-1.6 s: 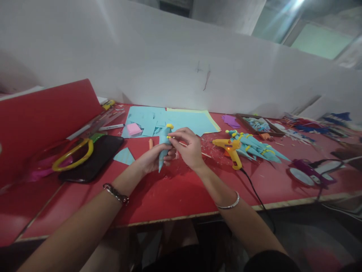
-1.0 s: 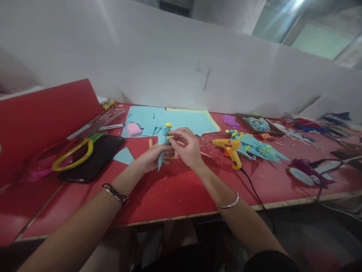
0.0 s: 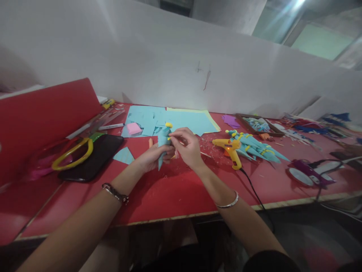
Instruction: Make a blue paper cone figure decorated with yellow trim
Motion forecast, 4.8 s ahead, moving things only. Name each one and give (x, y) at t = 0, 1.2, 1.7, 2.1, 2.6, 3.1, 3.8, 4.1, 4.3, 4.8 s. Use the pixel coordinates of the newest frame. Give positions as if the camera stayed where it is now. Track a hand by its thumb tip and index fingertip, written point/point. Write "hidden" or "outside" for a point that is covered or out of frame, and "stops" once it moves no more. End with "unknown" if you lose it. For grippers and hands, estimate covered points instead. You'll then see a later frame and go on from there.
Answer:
blue paper cone figure with yellow top: (163, 142) (157, 141) (158, 140) (154, 138) (160, 140) (165, 141) (165, 141) (166, 141) (166, 141) (163, 140)
small yellow trim strip: (169, 138) (168, 132) (171, 131) (167, 130) (171, 136) (170, 136) (171, 138) stops
left hand: (175, 150)/(168, 151) (165, 136)/(168, 134) (167, 139)/(171, 133) (163, 137)/(166, 131) (168, 142)/(170, 138) (174, 147)/(169, 150) (174, 149)/(168, 153) (175, 149)/(170, 152) (175, 149)/(169, 151) (175, 142)/(169, 146)
right hand: (173, 137)/(169, 138) (165, 148)/(161, 144) (167, 145)/(163, 145) (171, 138)/(172, 137) (175, 134)/(173, 131) (171, 138)/(168, 136) (171, 138)/(168, 138) (171, 137)/(170, 138) (173, 136)/(171, 137) (180, 132)/(176, 134)

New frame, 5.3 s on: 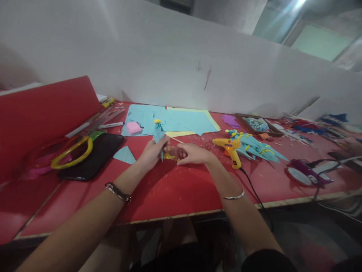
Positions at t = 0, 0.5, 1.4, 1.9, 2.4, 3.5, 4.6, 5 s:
left hand: (171, 137)/(167, 142) (169, 138)/(170, 137) (172, 142)/(172, 140) (175, 141)/(174, 139) (172, 136)/(171, 140) (174, 138)/(171, 140) (174, 135)/(170, 139) (174, 136)/(172, 141)
right hand: (178, 164)/(178, 158) (179, 151)/(174, 150) (175, 139)/(172, 138) (175, 139)/(172, 137) (172, 142)/(168, 138) (173, 140)/(169, 139) (179, 132)/(178, 134) (173, 139)/(171, 138)

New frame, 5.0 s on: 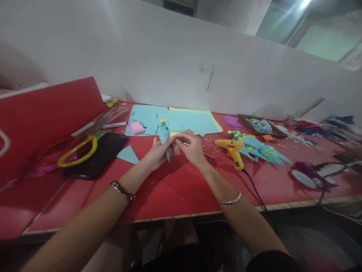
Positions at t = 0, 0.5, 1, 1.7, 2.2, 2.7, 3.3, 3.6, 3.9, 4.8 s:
left hand: (177, 136)/(174, 141) (177, 136)/(173, 141) (178, 139)/(175, 143) (180, 144)/(176, 149) (181, 144)/(178, 150) (183, 145)/(178, 150) (184, 147)/(177, 152) (184, 147)/(177, 152) (183, 146)/(177, 153) (183, 144)/(176, 152)
right hand: (176, 139)/(173, 138) (186, 131)/(183, 132) (183, 132)/(179, 138) (183, 134)/(180, 131) (183, 133)/(181, 130) (178, 137)/(175, 136) stops

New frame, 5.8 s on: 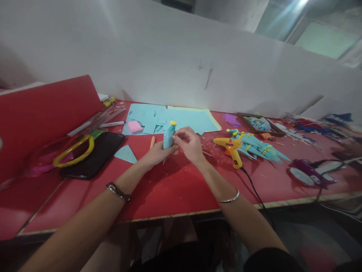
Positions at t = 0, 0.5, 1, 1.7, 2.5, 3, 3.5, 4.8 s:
blue paper cone figure with yellow top: (168, 139) (168, 138) (166, 136) (162, 133) stops
right hand: (174, 137)/(174, 137) (175, 135)/(174, 137) (180, 132)/(175, 131) (173, 139)/(171, 141) (183, 130)/(180, 131) (179, 133)/(179, 135) (180, 132)/(178, 131) (181, 130)/(179, 134)

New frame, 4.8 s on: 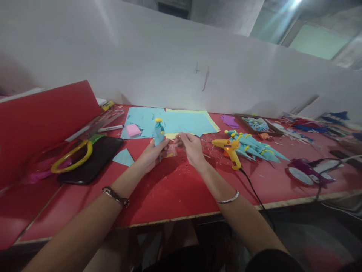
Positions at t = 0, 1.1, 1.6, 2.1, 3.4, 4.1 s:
blue paper cone figure with yellow top: (159, 136) (163, 139) (166, 142) (166, 142) (166, 142) (165, 139)
left hand: (172, 139)/(168, 145) (174, 142)/(170, 149) (176, 144)/(174, 153) (176, 143)/(175, 152) (178, 146)/(172, 155) (174, 142)/(170, 149)
right hand: (179, 133)/(177, 137) (179, 134)/(179, 133) (180, 133)/(177, 132) (174, 137)/(170, 137) (173, 138)/(172, 138) (177, 134)/(174, 133)

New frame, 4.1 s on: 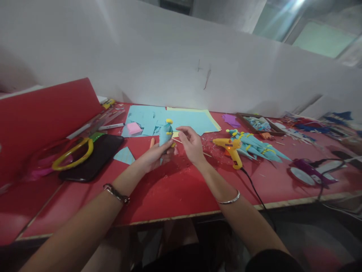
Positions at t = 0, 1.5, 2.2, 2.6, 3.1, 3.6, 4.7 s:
left hand: (175, 140)/(171, 148) (173, 136)/(165, 147) (174, 141)/(172, 153) (174, 143)/(170, 156) stops

